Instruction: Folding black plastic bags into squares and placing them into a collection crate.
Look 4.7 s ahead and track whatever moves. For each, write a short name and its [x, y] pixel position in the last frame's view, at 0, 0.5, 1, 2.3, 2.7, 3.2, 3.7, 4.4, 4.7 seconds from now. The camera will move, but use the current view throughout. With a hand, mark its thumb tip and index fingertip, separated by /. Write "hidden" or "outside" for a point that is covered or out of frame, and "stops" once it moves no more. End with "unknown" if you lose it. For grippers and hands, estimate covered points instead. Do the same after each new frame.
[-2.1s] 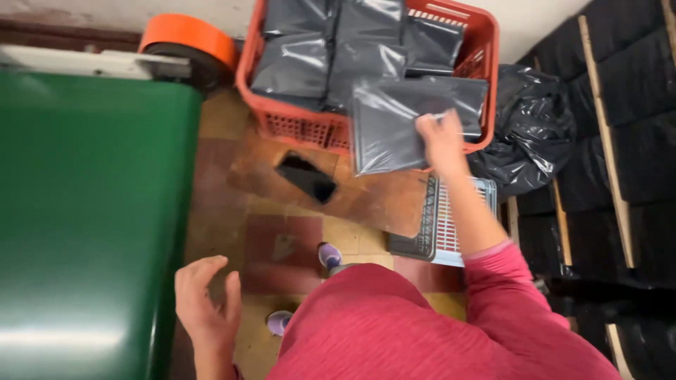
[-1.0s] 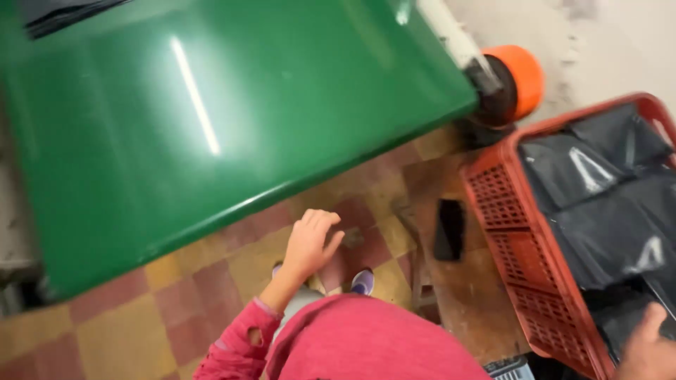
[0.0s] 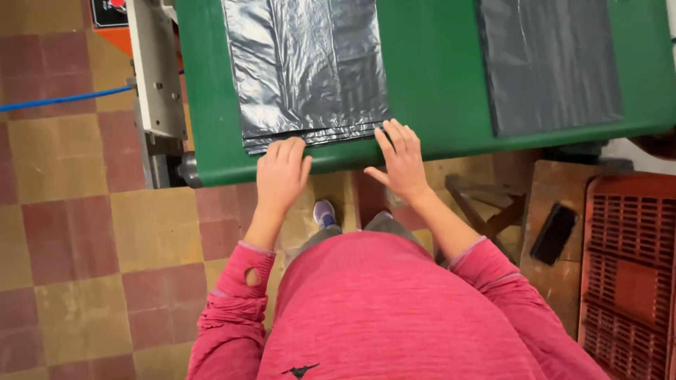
black plastic bag: [308, 65] [301, 62] [299, 28] outside outside [334, 11] [355, 59] [357, 52] [357, 52]
black plastic bag: [549, 63] [549, 63] [549, 63] [549, 63] [549, 63] [549, 63] [549, 63] [549, 63] [519, 13]
left hand: [309, 158]/[302, 139] [298, 141]/[299, 134] [314, 149]/[304, 124] outside [210, 10]/[262, 20] [286, 87]/[278, 80] [318, 35]/[316, 68] [483, 142]/[506, 107] [504, 124]/[505, 115]
right hand: [367, 171]/[377, 131] [374, 144]/[375, 117] [375, 115]/[378, 109] outside [375, 19]/[373, 4] [342, 82]/[330, 46] [374, 86]/[368, 90] [511, 138]/[535, 98] [517, 130]/[533, 102]

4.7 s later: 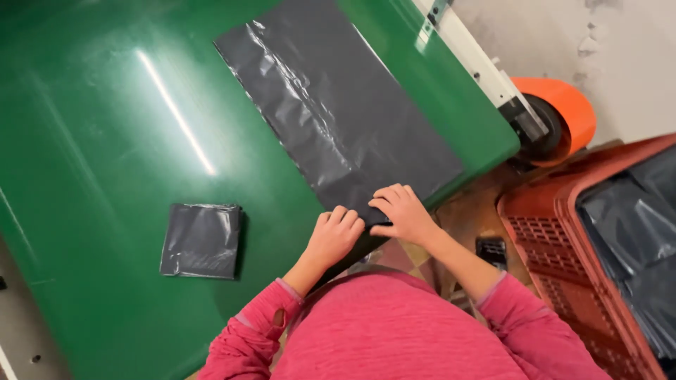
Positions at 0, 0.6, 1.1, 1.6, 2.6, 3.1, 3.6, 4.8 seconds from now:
black plastic bag: [338, 114] [327, 132] [323, 129] [325, 145] [362, 155] [358, 157] [230, 211] outside
left hand: [361, 231]/[356, 225] [254, 125]/[264, 134] [252, 116]/[238, 119] [234, 151]/[276, 139] [330, 139]/[329, 153] [319, 177]/[307, 175] [193, 212]/[171, 212] [345, 255]/[340, 246]
right hand: [376, 231]/[376, 201] [365, 71]/[365, 64] [312, 65]/[308, 49] [354, 121]/[348, 116] [387, 165]/[380, 163] [367, 173]/[366, 156] [236, 225]/[243, 208] outside

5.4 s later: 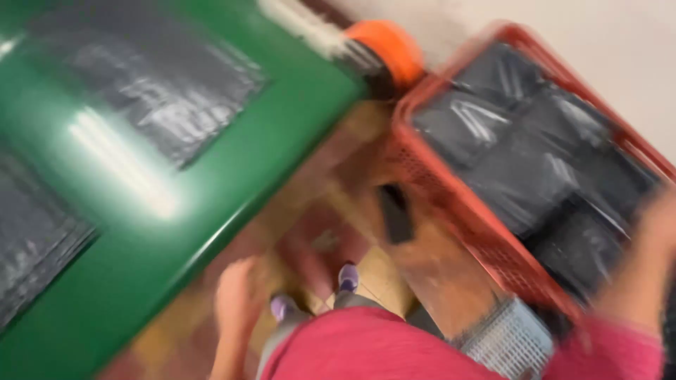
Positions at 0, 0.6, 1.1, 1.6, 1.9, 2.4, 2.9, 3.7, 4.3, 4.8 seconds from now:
black plastic bag: [34, 234] [16, 345] [56, 320] [18, 334] outside [22, 259] [29, 250] [30, 242] [32, 281] [32, 276]
left hand: [262, 276]/[254, 264] [146, 368]/[129, 359] [127, 362]/[122, 359] outside/[116, 375] outside outside outside outside outside/[17, 296] [67, 338]/[58, 337]
right hand: [629, 170]/[637, 164] [223, 288]/[221, 281] [198, 276]/[199, 283] [158, 322]/[161, 287] [174, 306]/[169, 296] [55, 174]/[52, 194] [45, 184]/[55, 174] [49, 180]/[68, 162] [95, 226]/[83, 231] [72, 319]/[33, 313]

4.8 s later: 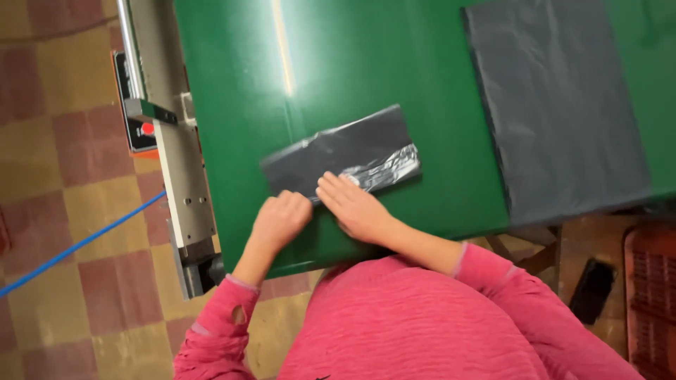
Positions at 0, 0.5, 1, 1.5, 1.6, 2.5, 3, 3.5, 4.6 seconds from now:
black plastic bag: [341, 155] [377, 163] [374, 165] [374, 165] [374, 165] [374, 165] [374, 165] [374, 165] hidden
black plastic bag: [558, 106] [558, 106] [558, 106] [551, 130] [547, 115] [509, 112] [524, 127] [532, 147] [391, 162]
left hand: [310, 214]/[304, 208] [346, 149]/[339, 159] [461, 231]/[484, 209] [562, 225]/[577, 215] [553, 187]/[554, 181] [477, 73]/[488, 81] [511, 152]/[498, 120] [549, 127]/[529, 147] [379, 156]/[353, 149]
right hand: [342, 211]/[326, 188] [398, 181]/[390, 179] [490, 240]/[489, 226] [640, 239]/[636, 230] outside [584, 58]/[592, 40] [597, 152]/[595, 135] [529, 190]/[524, 187] [403, 182]/[414, 162]

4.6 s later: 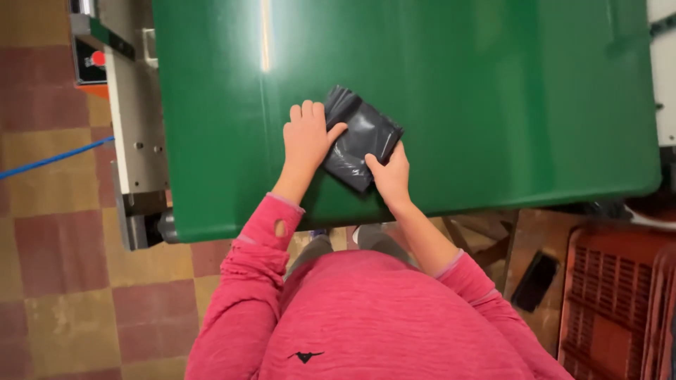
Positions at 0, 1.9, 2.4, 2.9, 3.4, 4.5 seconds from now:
black plastic bag: hidden [314, 166] [292, 156] [257, 189] [282, 91] [277, 117]
left hand: [345, 126]/[319, 116] [412, 279]/[409, 270] [221, 228]/[230, 215] [230, 266]/[227, 264] [216, 69]/[204, 61] [180, 106]/[217, 101]

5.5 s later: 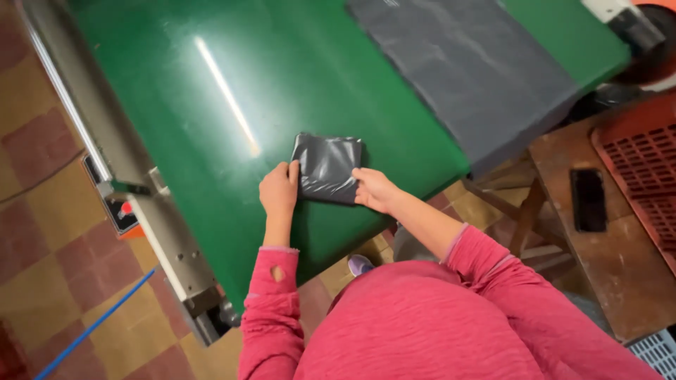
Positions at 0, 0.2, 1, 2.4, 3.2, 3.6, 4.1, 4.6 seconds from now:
black plastic bag: [327, 168] [333, 171] [310, 184] [310, 184] [310, 184] [310, 184] [310, 184] hidden
black plastic bag: [465, 72] [465, 72] [458, 69] [433, 76] [473, 86] [479, 84] [376, 135] [346, 172]
left hand: [298, 163]/[289, 177] [333, 165]/[313, 156] [479, 130]/[492, 113] [354, 69]/[378, 71] [469, 98]/[458, 114] [460, 69]/[441, 68] [353, 127]/[341, 125] [319, 166]/[298, 169]
right hand: [356, 172]/[349, 175] [420, 204]/[414, 210] [589, 106]/[574, 102] [498, 57]/[493, 47] [471, 130]/[465, 121] [501, 97]/[493, 94] [399, 138]/[394, 124] [351, 176]/[361, 148]

